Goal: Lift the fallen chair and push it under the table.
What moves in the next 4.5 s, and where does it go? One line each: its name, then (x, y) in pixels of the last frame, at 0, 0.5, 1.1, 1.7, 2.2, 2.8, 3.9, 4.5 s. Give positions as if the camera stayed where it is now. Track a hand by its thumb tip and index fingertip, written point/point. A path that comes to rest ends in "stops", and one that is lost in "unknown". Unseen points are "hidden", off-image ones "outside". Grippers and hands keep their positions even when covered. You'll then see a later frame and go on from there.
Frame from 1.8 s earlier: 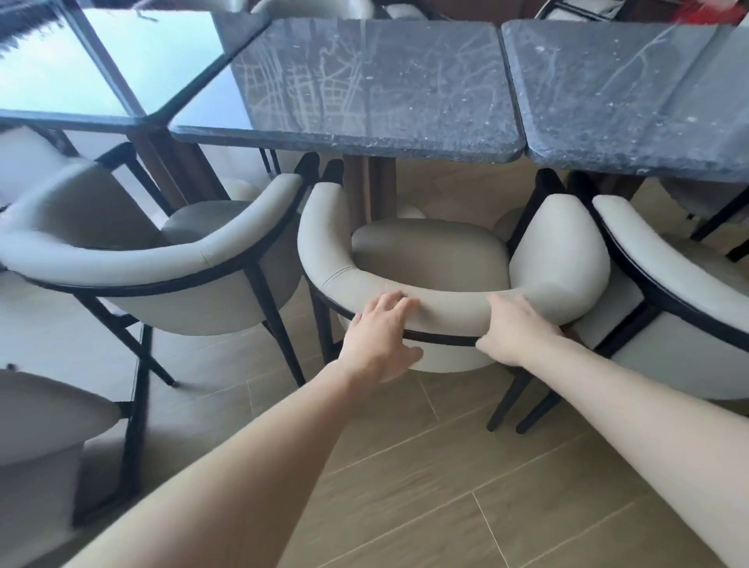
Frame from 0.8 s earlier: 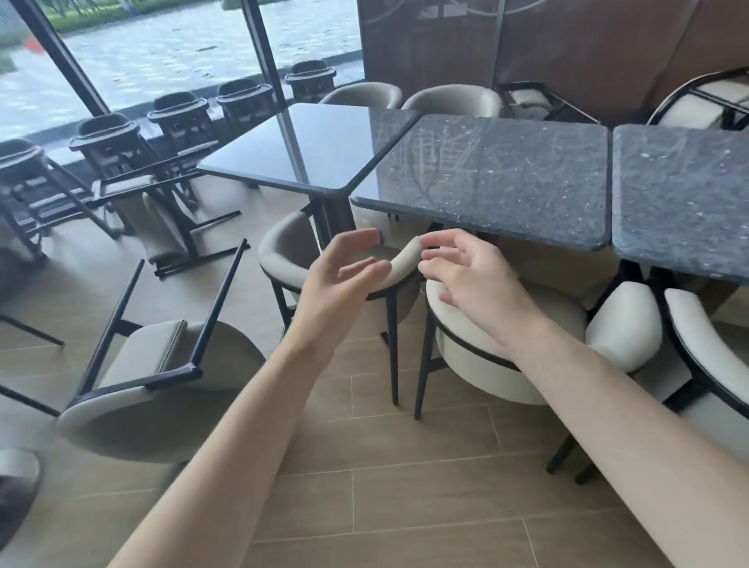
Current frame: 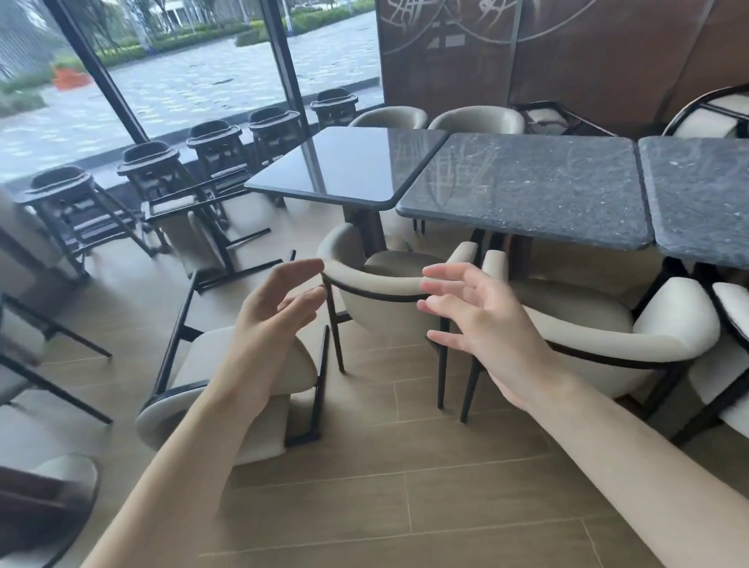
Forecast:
beige armchair with black legs: (228, 381) (228, 381) (228, 381) (228, 381) (228, 381) (228, 381) (233, 371) (216, 345)
left hand: (319, 295)/(320, 266) (172, 345)/(183, 314) (129, 280)/(133, 261) (123, 252)/(127, 241) (106, 265)/(113, 259) (135, 320)/(136, 313) (174, 408)/(189, 392) (156, 366)/(171, 350)
right hand: (428, 297)/(417, 274) (305, 326)/(286, 302) (189, 255)/(188, 241) (169, 240)/(161, 227) (122, 266)/(119, 258) (142, 316)/(150, 313) (215, 399)/(207, 386) (191, 357)/(190, 345)

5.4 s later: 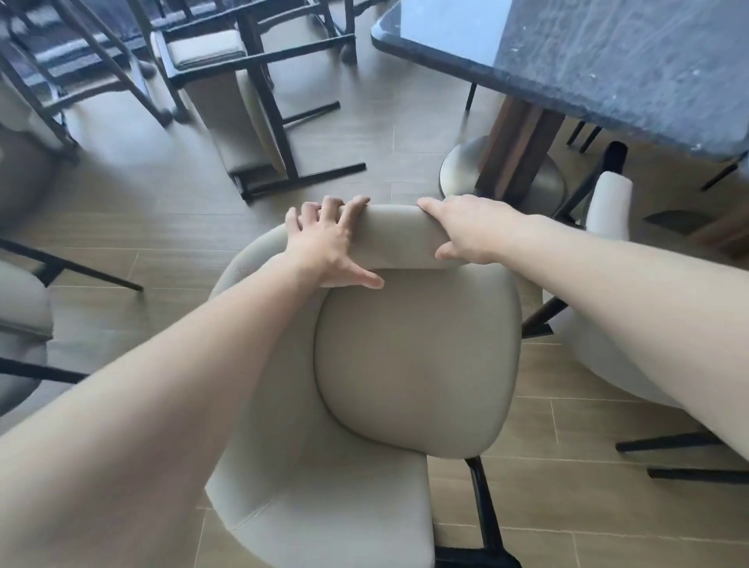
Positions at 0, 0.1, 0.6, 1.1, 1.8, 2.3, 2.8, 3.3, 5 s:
beige armchair with black legs: (380, 386) (382, 372) (374, 335) (379, 292) (385, 272) (383, 269) (375, 261) (358, 253) (336, 244)
left hand: (373, 278)/(364, 199) (364, 269)/(365, 186) (364, 214)/(368, 153) (377, 174)/(380, 125) (384, 156)/(391, 113) (368, 164)/(372, 124) (354, 166)/(394, 148) (292, 228)/(331, 223) (251, 222)/(282, 210)
right hand: (437, 252)/(423, 204) (432, 257)/(429, 186) (399, 234)/(443, 160) (435, 185)/(444, 137) (445, 170)/(449, 128) (450, 173)/(450, 139) (428, 189)/(436, 158) (368, 242)/(384, 227) (258, 297)/(295, 267)

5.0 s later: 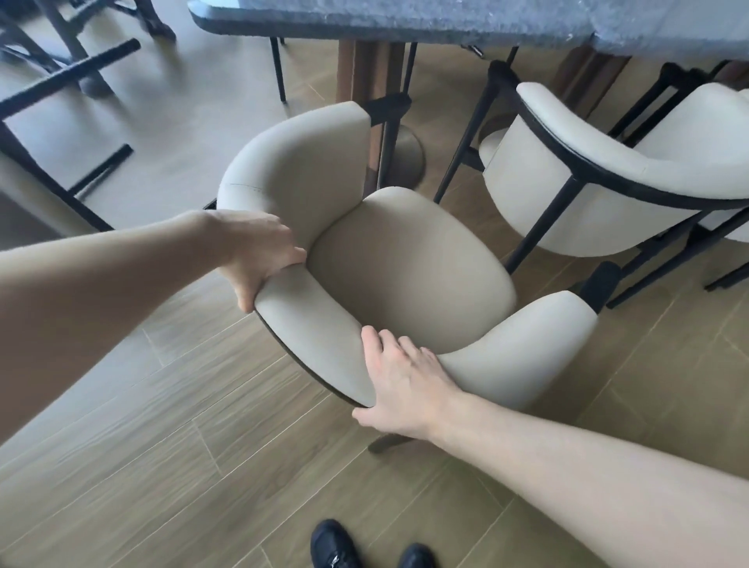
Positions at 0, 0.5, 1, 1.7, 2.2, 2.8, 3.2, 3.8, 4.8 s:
beige armchair with black legs: (392, 275) (352, 262) (359, 215) (364, 181) (365, 176) stops
left hand: (258, 324)/(279, 281) (255, 366)/(248, 309) (322, 307)/(342, 239) (356, 243)/(362, 190) (349, 232)/(354, 182) (347, 232)/(338, 172) (365, 186)/(354, 157) outside unknown
right hand: (353, 412)/(366, 337) (406, 387)/(375, 315) (478, 290)/(449, 249) (487, 220)/(456, 184) (441, 226)/(450, 180) (425, 224)/(423, 166) (407, 164)/(399, 132) outside unknown

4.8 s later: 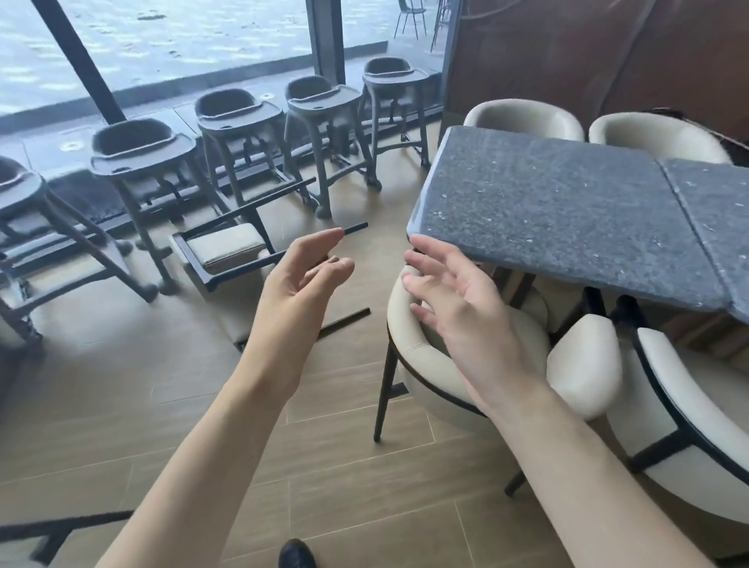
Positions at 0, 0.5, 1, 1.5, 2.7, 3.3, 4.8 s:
left hand: (341, 258)/(342, 226) (134, 194)/(155, 179) (85, 156)/(102, 147) (60, 102)/(73, 96) outside/(12, 83) (102, 75)/(109, 78) (165, 243)/(192, 236)
right hand: (396, 270)/(394, 228) (187, 200)/(193, 173) (137, 164)/(138, 145) (105, 109)/(106, 100) (11, 91)/(20, 84) (108, 91)/(112, 81) (166, 252)/(194, 248)

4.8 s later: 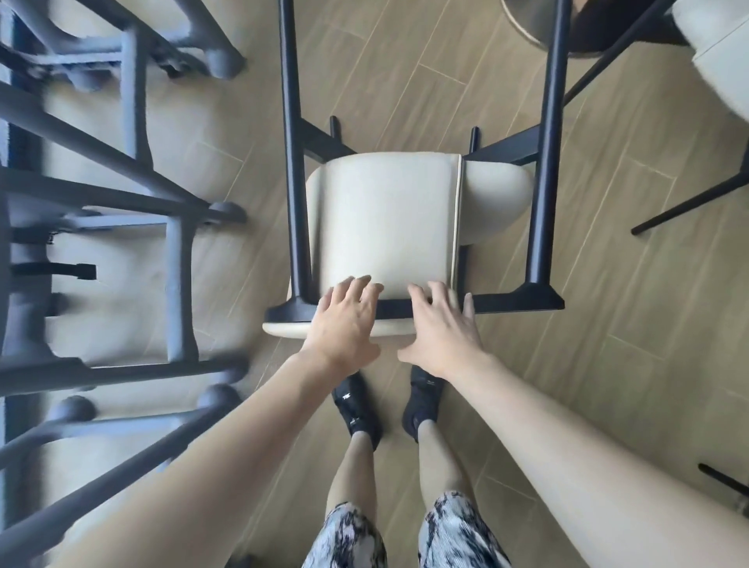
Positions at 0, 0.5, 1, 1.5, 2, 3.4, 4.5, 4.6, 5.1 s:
beige armchair with black legs: (404, 228) (406, 225) (406, 227) (402, 245) (393, 261) (385, 122) (393, 21) (394, 18) (396, 7)
left hand: (367, 346)/(375, 283) (355, 330)/(363, 299) (359, 322)/(363, 293) (391, 297)/(391, 230) (428, 108)/(435, 15) outside (307, 26)/(318, 40) (311, 19)/(324, 24) (357, 40)/(332, 8)
right hand: (404, 353)/(414, 291) (420, 337)/(415, 299) (427, 322)/(413, 297) (490, 289)/(482, 229) (546, 87)/(488, 3) (339, 95)/(350, 95) (381, 69)/(396, 95) (378, 51)/(395, 75) (376, 102)/(400, 33)

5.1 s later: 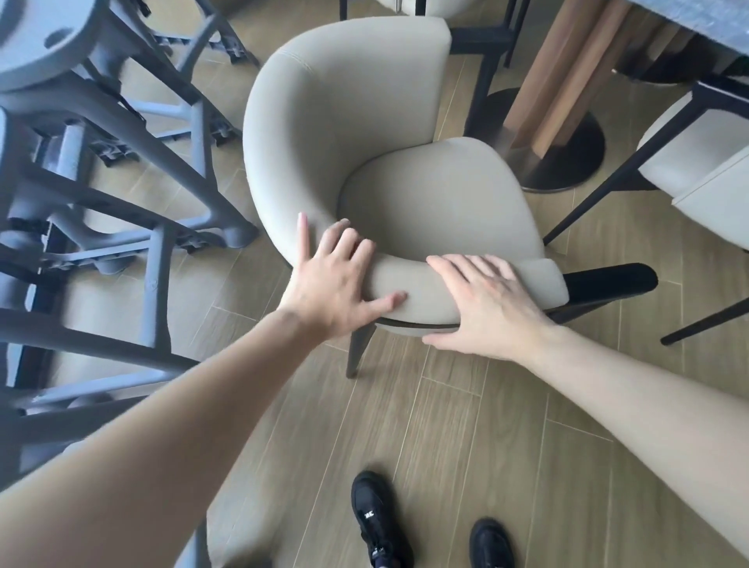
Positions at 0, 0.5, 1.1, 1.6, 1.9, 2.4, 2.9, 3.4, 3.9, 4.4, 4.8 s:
beige armchair with black legs: (404, 205) (399, 201) (410, 149) (426, 101) (429, 93) (438, 81) (446, 92) (446, 92) (446, 92) (436, 96) (450, 84)
left hand: (402, 291)/(366, 250) (358, 315)/(363, 262) (435, 234)/(419, 194) (504, 149)/(478, 124) (516, 133)/(498, 107) (511, 143)/(485, 88) (241, 4)/outside outside (270, 6)/outside (316, 56)/(374, 29) (333, 40)/(390, 16)
right hand: (422, 333)/(434, 263) (471, 335)/(462, 265) (535, 236)/(502, 185) (596, 125)/(553, 100) (602, 110)/(559, 87) (564, 123)/(556, 69) (425, 114)/(459, 98) (361, 87)/(430, 43) (358, 98)/(417, 39) (387, 122)/(414, 85) (399, 104)/(425, 78)

